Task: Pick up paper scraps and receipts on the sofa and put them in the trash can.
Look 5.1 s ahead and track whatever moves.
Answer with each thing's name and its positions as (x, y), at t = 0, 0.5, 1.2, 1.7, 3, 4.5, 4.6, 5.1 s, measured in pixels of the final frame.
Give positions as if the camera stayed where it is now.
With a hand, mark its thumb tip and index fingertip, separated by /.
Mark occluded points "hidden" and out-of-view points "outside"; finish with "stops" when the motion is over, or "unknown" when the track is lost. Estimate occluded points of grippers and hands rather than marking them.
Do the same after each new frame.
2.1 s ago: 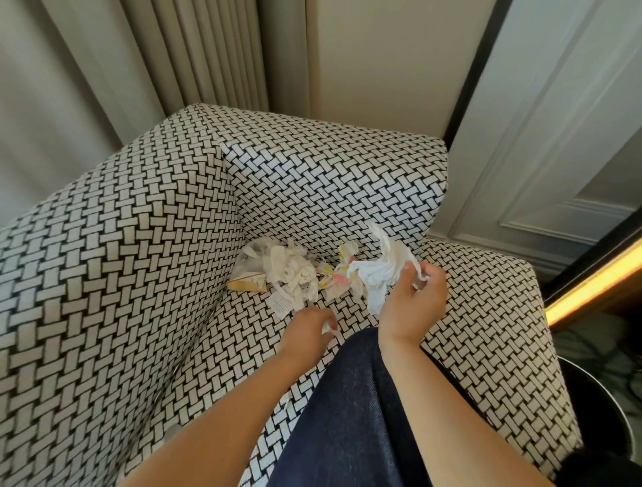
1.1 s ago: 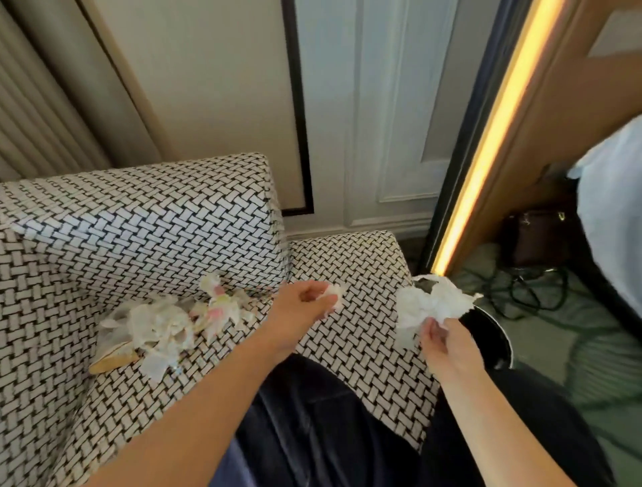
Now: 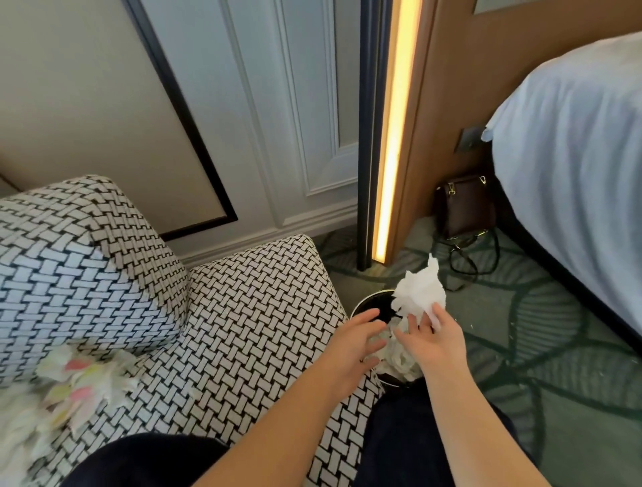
large white tissue: (419, 291) (390, 358) (390, 358) hidden hidden hidden hidden hidden
pink and yellow paper wrapper: (76, 387) (76, 387) (76, 387) (76, 387) (41, 381) (25, 407) (27, 414) (113, 393)
crumpled white tissue piece: (15, 422) (15, 422) (15, 422) (15, 422) (2, 427) outside outside outside
left hand: (387, 328)/(384, 310) (379, 330)/(380, 313) (328, 344)/(339, 329) (98, 391)/(111, 378) outside outside outside outside
right hand: (426, 306)/(417, 301) (426, 307)/(409, 310) (384, 340)/(378, 330) (199, 346)/(182, 349) (27, 380)/(31, 350) (52, 377)/(39, 370) (46, 386)/(35, 366) (121, 378)/(124, 340)

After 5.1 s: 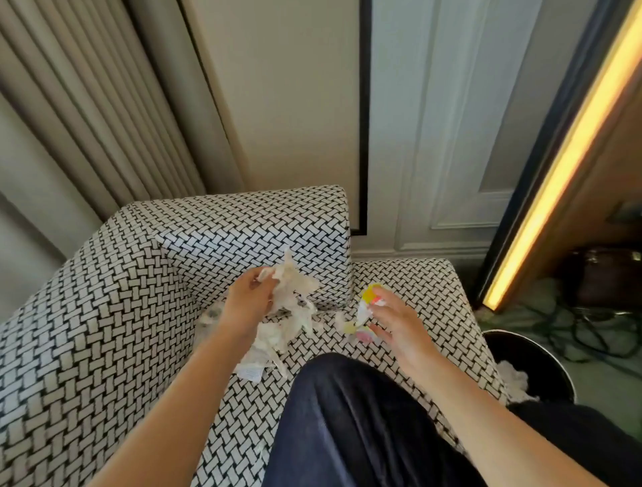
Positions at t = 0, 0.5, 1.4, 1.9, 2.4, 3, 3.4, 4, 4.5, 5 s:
pink and yellow paper wrapper: (362, 315) (530, 317) (581, 345) (560, 368) hidden hidden hidden hidden hidden hidden
crumpled white tissue piece: (289, 282) (446, 284) (547, 353) hidden hidden hidden hidden hidden hidden hidden
narrow white paper strip: hidden hidden hidden hidden hidden hidden hidden (250, 338) (273, 312) (289, 321)
long torn tissue piece: hidden (235, 337) (235, 337) (235, 337) (235, 337) (235, 337) (235, 337) (235, 337) (229, 339) (252, 340)
left hand: (276, 278)/(277, 271) (441, 285)/(433, 277) (528, 307)/(525, 302) (469, 287)/(471, 281) (289, 308)/(301, 305) (209, 406)/(221, 398) (204, 420)/(216, 412) (234, 365)/(235, 354) (235, 363)/(229, 354) (244, 360)/(253, 347)
right hand: (368, 308)/(366, 288) (546, 311)/(532, 299) (598, 333)/(588, 325) (550, 299)/(536, 298) (373, 290)/(366, 286) (259, 358)/(253, 351) (264, 395)/(251, 369) (265, 336)/(255, 338) (283, 314)/(278, 318) (306, 328)/(301, 327)

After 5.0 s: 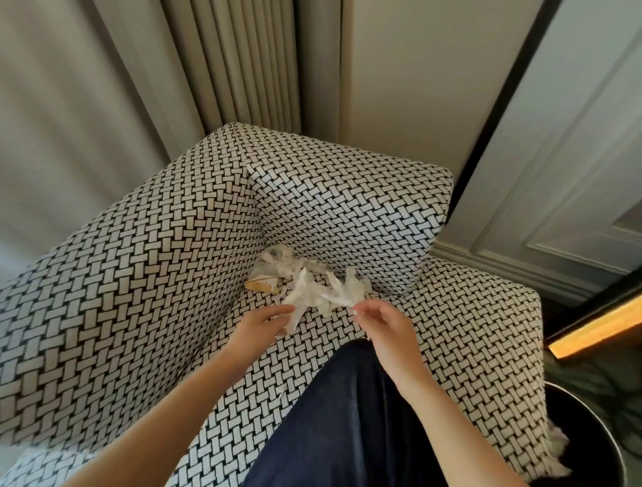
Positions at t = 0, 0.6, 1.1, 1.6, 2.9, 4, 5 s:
narrow white paper strip: (341, 299) (573, 377) outside hidden hidden hidden hidden
long torn tissue piece: (299, 298) (528, 330) (638, 420) hidden hidden hidden hidden
twisted white tissue: (355, 284) (355, 284) (355, 284) (355, 284) (355, 284) (358, 288) (364, 294)
ragged white tissue: (321, 297) (321, 297) (321, 297) (321, 297) (321, 297) (313, 292) (323, 323)
left hand: (287, 315)/(298, 306) (538, 347)/(534, 340) outside (588, 390)/(594, 388) (290, 288)/(299, 284) (308, 310)/(317, 298) (310, 318)/(317, 299)
right hand: (356, 312)/(350, 309) (596, 392)/(586, 387) outside outside (348, 311)/(351, 290) (352, 299)/(349, 289) (361, 306)/(356, 299)

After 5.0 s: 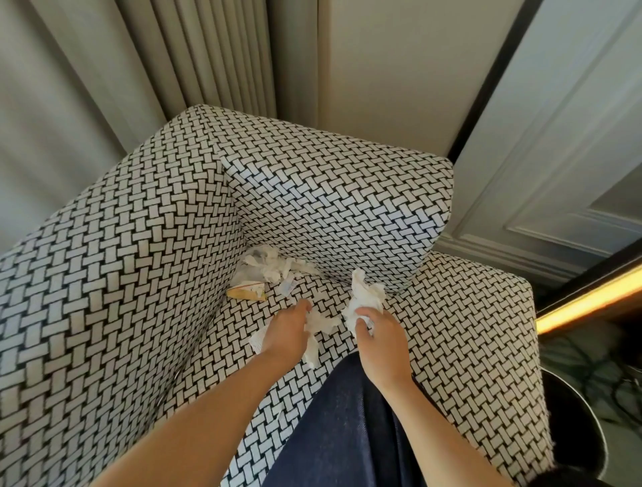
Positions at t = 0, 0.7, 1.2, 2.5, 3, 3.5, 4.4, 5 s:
twisted white tissue: (363, 300) (368, 306) (414, 332) (640, 431) (611, 444) hidden hidden hidden
ragged white tissue: (317, 329) (316, 353) (328, 317) (606, 426) (586, 434) hidden hidden hidden
white printed receipt: (260, 339) (260, 339) (260, 339) (260, 339) (260, 339) (260, 339) (260, 339) (279, 326)
left hand: (303, 326)/(309, 304) (312, 338)/(322, 326) (326, 308)/(324, 290) (621, 407)/outside (588, 386)/(598, 388) (458, 334)/(464, 327) (195, 395)/(205, 385) (238, 423)/(257, 402)
right hand: (362, 314)/(355, 306) (367, 322)/(359, 313) (413, 350)/(400, 338) (629, 467)/(611, 443) (617, 459)/(609, 425) (540, 400)/(523, 366) (239, 373)/(240, 350) (296, 335)/(268, 339)

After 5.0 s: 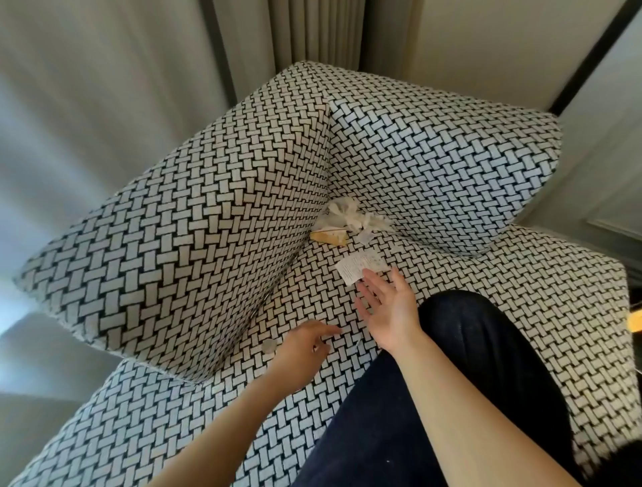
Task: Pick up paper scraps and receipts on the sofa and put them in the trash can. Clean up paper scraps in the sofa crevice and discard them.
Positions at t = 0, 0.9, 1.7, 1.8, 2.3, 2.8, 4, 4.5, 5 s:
white printed receipt: (361, 266) (344, 274) (364, 257) (380, 244) (396, 235) (408, 229) outside outside outside
yellow-brown paper scrap: (329, 237) (329, 237) (329, 237) (329, 237) (337, 238) (340, 251) outside hidden hidden
left hand: (326, 339)/(342, 324) (280, 339)/(283, 342) (305, 293)/(306, 291) (314, 277)/(313, 265) (329, 247)/(332, 215) (333, 247)/(336, 246) outside outside outside
right hand: (388, 267)/(358, 270) (368, 278)/(351, 279) (370, 270)/(375, 262) (385, 257)/(389, 250) (402, 242)/(408, 231) (416, 238)/(423, 230) outside outside outside

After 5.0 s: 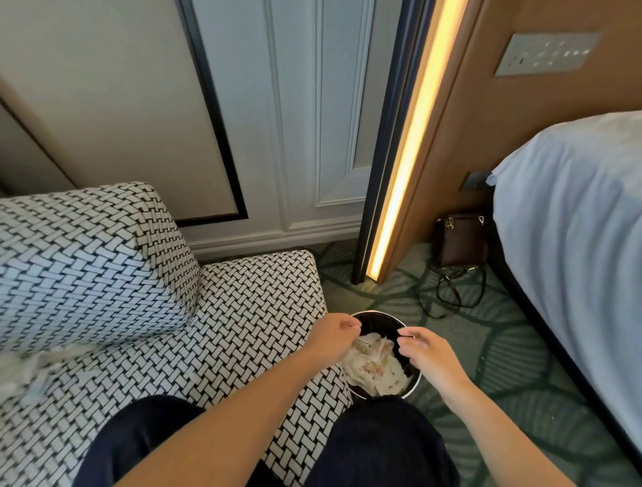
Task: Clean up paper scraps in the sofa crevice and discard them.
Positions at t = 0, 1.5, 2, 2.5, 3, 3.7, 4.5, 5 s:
thin white tissue wad: outside outside outside outside outside (35, 374) (35, 394) (58, 412)
small white paper slip: (36, 388) (36, 388) (36, 388) (27, 385) (22, 404) stops
left hand: (358, 325)/(364, 323) (22, 443)/outside (55, 449)/outside (57, 448)/outside (57, 448)/outside (57, 448)/outside (56, 447)/outside (58, 447)/outside
right hand: (398, 343)/(393, 331) (37, 421)/(54, 377) (10, 439)/(2, 390) (33, 393)/(35, 389) outside (18, 368)/(19, 361) outside/(10, 358) (39, 368)/(52, 358)

